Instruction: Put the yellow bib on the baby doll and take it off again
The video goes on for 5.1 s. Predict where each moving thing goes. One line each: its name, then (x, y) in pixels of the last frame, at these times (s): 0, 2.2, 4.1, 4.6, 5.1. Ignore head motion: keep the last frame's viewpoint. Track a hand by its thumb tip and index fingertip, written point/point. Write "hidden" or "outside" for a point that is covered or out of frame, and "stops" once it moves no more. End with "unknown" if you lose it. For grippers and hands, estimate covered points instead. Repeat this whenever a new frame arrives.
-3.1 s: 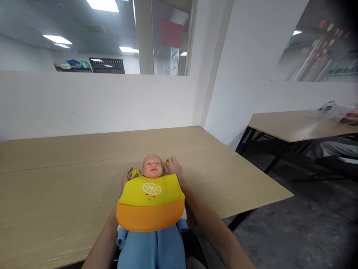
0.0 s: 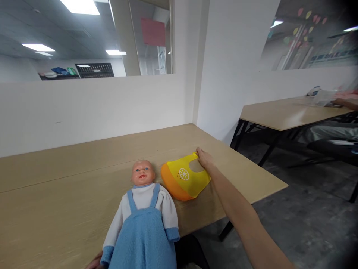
baby doll in blue overalls: hidden (143, 192) (138, 171) (134, 176) (134, 181)
right hand: (196, 153)/(197, 153) (152, 144)/(141, 151) unknown

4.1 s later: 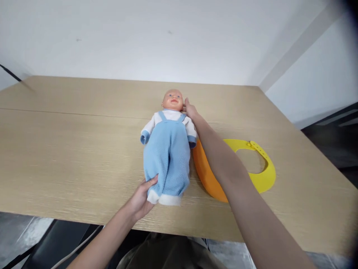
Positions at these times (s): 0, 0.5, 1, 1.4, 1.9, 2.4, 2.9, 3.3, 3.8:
baby doll in blue overalls: (169, 146) (165, 148) (164, 152) stops
left hand: (160, 176)/(165, 171) (157, 182)/(157, 172) (153, 212)/(151, 183) (145, 202)/(149, 184) (156, 206)/(161, 196) (156, 210)/(159, 204) (158, 210)/(163, 201) (157, 210)/(163, 205) (151, 203)/(148, 184)

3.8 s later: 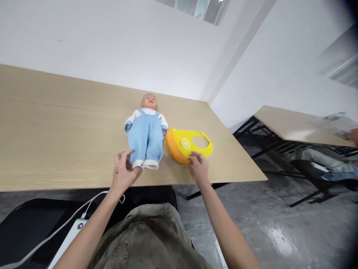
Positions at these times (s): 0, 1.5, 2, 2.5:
yellow and orange silicone bib: (189, 146) (193, 129) (179, 132) (151, 127)
left hand: (136, 165)/(134, 150) (133, 162)/(132, 150) (123, 136)/(137, 136) (90, 110)/(101, 117)
right hand: (191, 157)/(191, 153) (211, 108)/(207, 107) (204, 72)/(192, 71) (173, 68)/(165, 66)

